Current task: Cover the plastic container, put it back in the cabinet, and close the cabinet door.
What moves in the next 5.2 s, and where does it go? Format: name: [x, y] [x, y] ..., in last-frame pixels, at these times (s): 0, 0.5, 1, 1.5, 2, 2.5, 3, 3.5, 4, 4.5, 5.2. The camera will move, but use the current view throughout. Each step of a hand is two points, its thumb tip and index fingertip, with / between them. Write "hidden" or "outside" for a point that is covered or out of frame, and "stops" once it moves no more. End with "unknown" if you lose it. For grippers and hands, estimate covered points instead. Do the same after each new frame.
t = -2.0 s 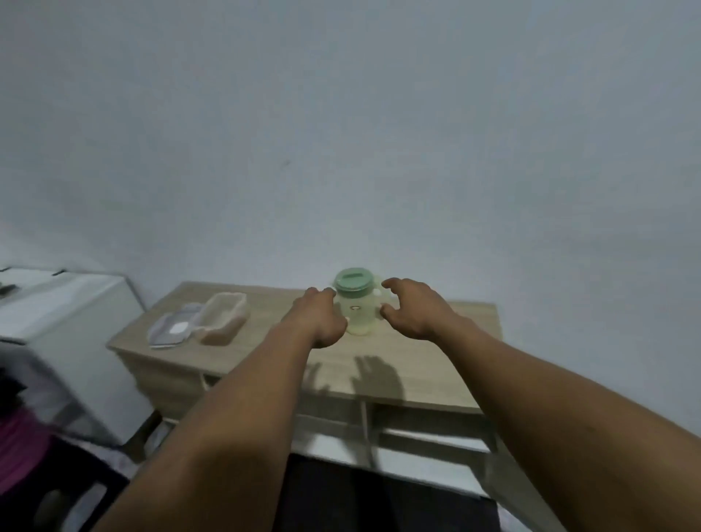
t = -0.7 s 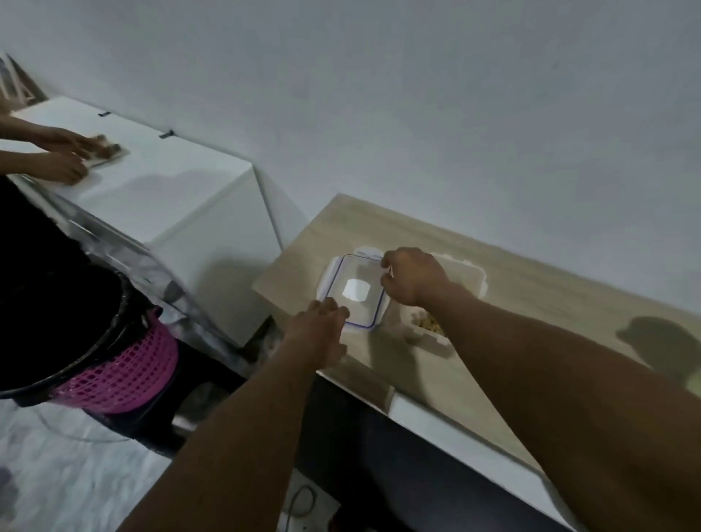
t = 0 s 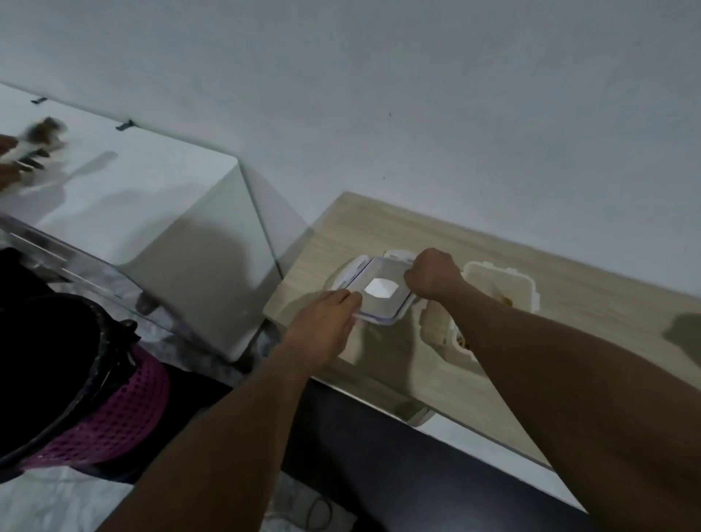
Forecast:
clear plastic lid with blue rim and label: [380, 289] [427, 228] [536, 290] [519, 323] [515, 317] [516, 311] [514, 312] [530, 318] [529, 325] [538, 323] [543, 324]
clear plastic container of pet food: [495, 304] [495, 304] [495, 304] [495, 304] [495, 304] [493, 329] [491, 331] [506, 336] [497, 344] [506, 338] [511, 338]
left hand: [352, 317]/[355, 310] [356, 195]/[355, 206] [459, 277]/[455, 277] [478, 359]/[458, 375] [494, 346]/[453, 367] [476, 303]/[459, 275] [476, 302]/[475, 293] [491, 311]/[483, 262] [497, 328]/[455, 295] [504, 332]/[482, 314] [502, 328]/[479, 313]
right hand: [411, 275]/[417, 281] [457, 185]/[461, 200] [561, 275]/[563, 282] [504, 263]/[510, 262] [478, 259]/[499, 252] [523, 277]/[531, 265] [520, 278]/[530, 266] [509, 279]/[522, 261] [534, 316]/[544, 310] [537, 309]/[554, 301] [551, 304]/[570, 311]

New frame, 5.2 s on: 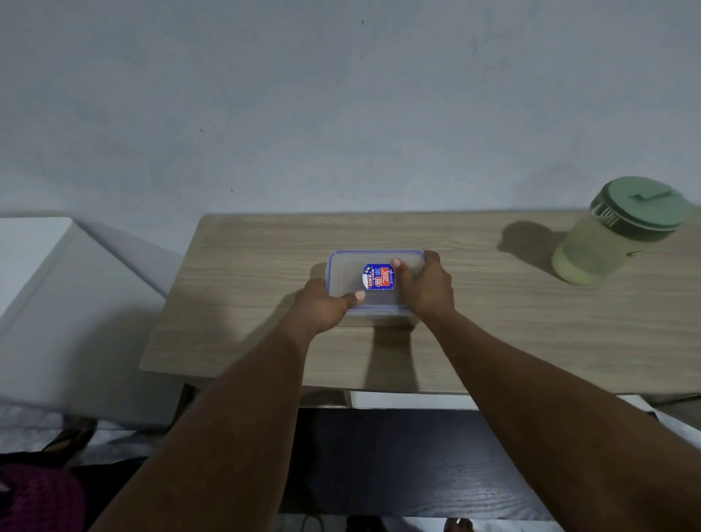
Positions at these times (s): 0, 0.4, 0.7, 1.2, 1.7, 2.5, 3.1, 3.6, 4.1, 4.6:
clear plastic lid with blue rim and label: [377, 279] [380, 280] [388, 284] [473, 308] outside outside outside [695, 384] [681, 369] [677, 368]
clear plastic container of pet food: [378, 298] [381, 300] [390, 307] [476, 343] outside outside outside [693, 401] [681, 387] [676, 384]
left hand: [363, 293]/[348, 287] [346, 282]/[344, 290] [355, 287]/[350, 295] [430, 308]/[418, 319] outside/[689, 441] outside outside [655, 390]/[656, 405] [665, 429]/[661, 391] [659, 439]/[659, 392]
right hand: [395, 257]/[417, 257] [419, 268]/[423, 290] [426, 277]/[427, 291] [524, 306]/[517, 320] outside outside outside outside outside [680, 427]/[692, 390]

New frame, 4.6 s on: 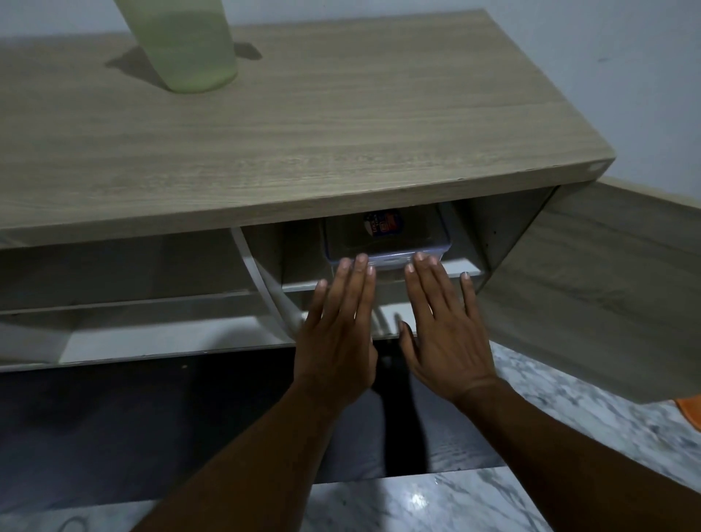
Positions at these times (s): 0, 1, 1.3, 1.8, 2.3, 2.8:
wooden cabinet door: [602, 291] [602, 291] [563, 331] [499, 387] [456, 277] [399, 276]
left hand: [366, 340]/[363, 270] outside outside [616, 381]/outside [416, 426]/[437, 314] [315, 341]/[304, 254]
right hand: [404, 321]/[416, 265] outside outside outside [482, 300]/[489, 265] [406, 293]/[430, 226]

